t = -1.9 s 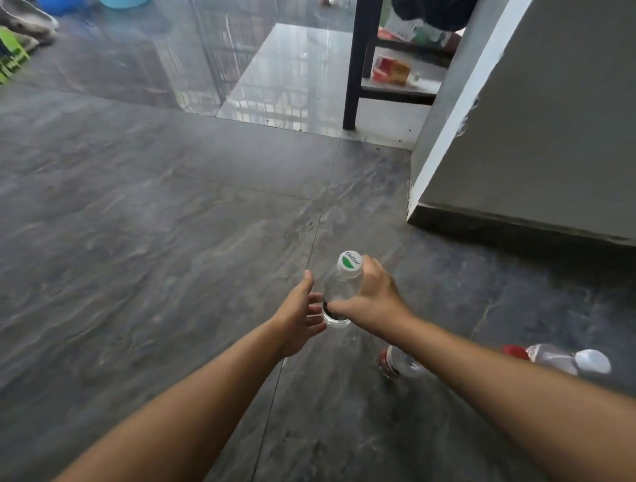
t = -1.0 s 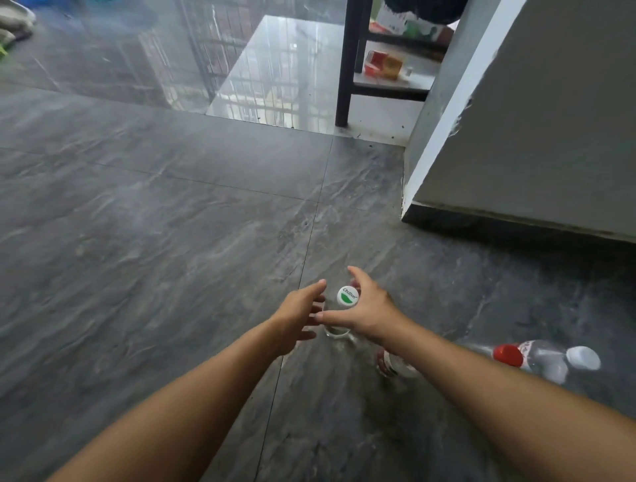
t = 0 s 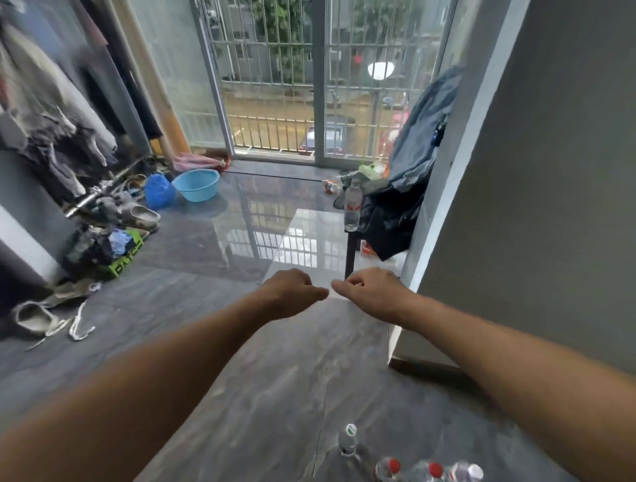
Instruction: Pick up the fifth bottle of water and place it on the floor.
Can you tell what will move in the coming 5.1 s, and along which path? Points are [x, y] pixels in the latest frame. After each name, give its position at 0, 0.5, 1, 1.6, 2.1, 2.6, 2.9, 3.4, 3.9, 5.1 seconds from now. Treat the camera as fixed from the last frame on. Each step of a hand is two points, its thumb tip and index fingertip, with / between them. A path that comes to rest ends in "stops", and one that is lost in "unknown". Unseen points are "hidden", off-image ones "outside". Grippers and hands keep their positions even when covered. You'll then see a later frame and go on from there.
left hand: [328, 287]/[312, 297] [318, 80]/[295, 121] outside/[369, 12] outside unknown
right hand: [330, 278]/[342, 297] [360, 37]/[376, 101] outside outside unknown

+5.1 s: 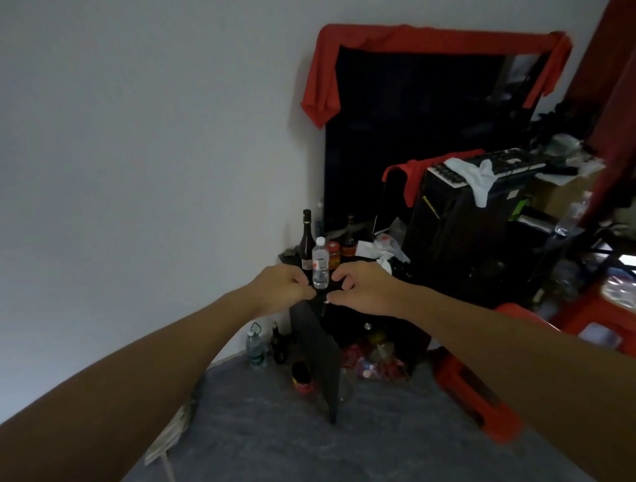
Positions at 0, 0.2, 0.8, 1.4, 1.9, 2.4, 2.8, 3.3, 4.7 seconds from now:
clear water bottle with white cap: [320, 264] [320, 264] [320, 264] [320, 264] [320, 264] [319, 262] [317, 261] [312, 232] [192, 232]
left hand: [316, 291]/[312, 290] [334, 272]/[331, 276] [318, 252]/[315, 244] [319, 251]/[311, 244] [315, 270]/[309, 265] [315, 283]/[308, 274] [312, 280]/[306, 274] [293, 241]/[302, 254] [157, 257]/[195, 270]
right hand: [327, 294]/[337, 286] [347, 272]/[352, 268] [336, 250]/[337, 243] [336, 246]/[337, 241] [330, 259]/[329, 249] [319, 267]/[316, 252] [317, 266]/[315, 253] [312, 237]/[309, 224] [198, 235]/[179, 226]

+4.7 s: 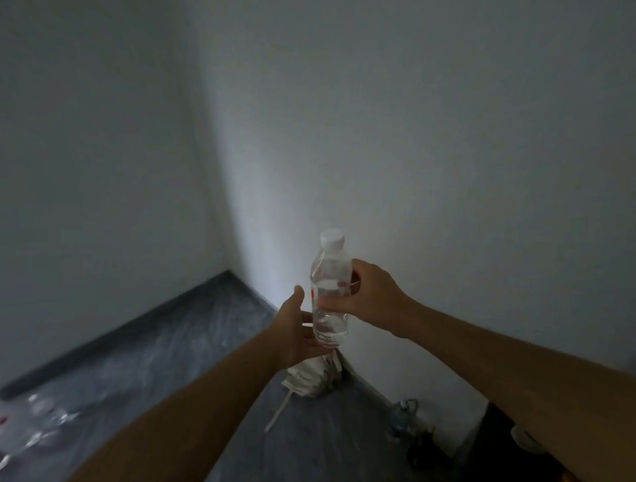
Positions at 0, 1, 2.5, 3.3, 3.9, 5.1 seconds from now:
clear water bottle with white cap: [331, 289] outside outside outside outside [69, 371]
left hand: [301, 285]/[328, 320] outside outside outside outside [54, 376]/[73, 377]
right hand: [314, 300]/[329, 274] outside outside outside outside [62, 379]/[67, 367]

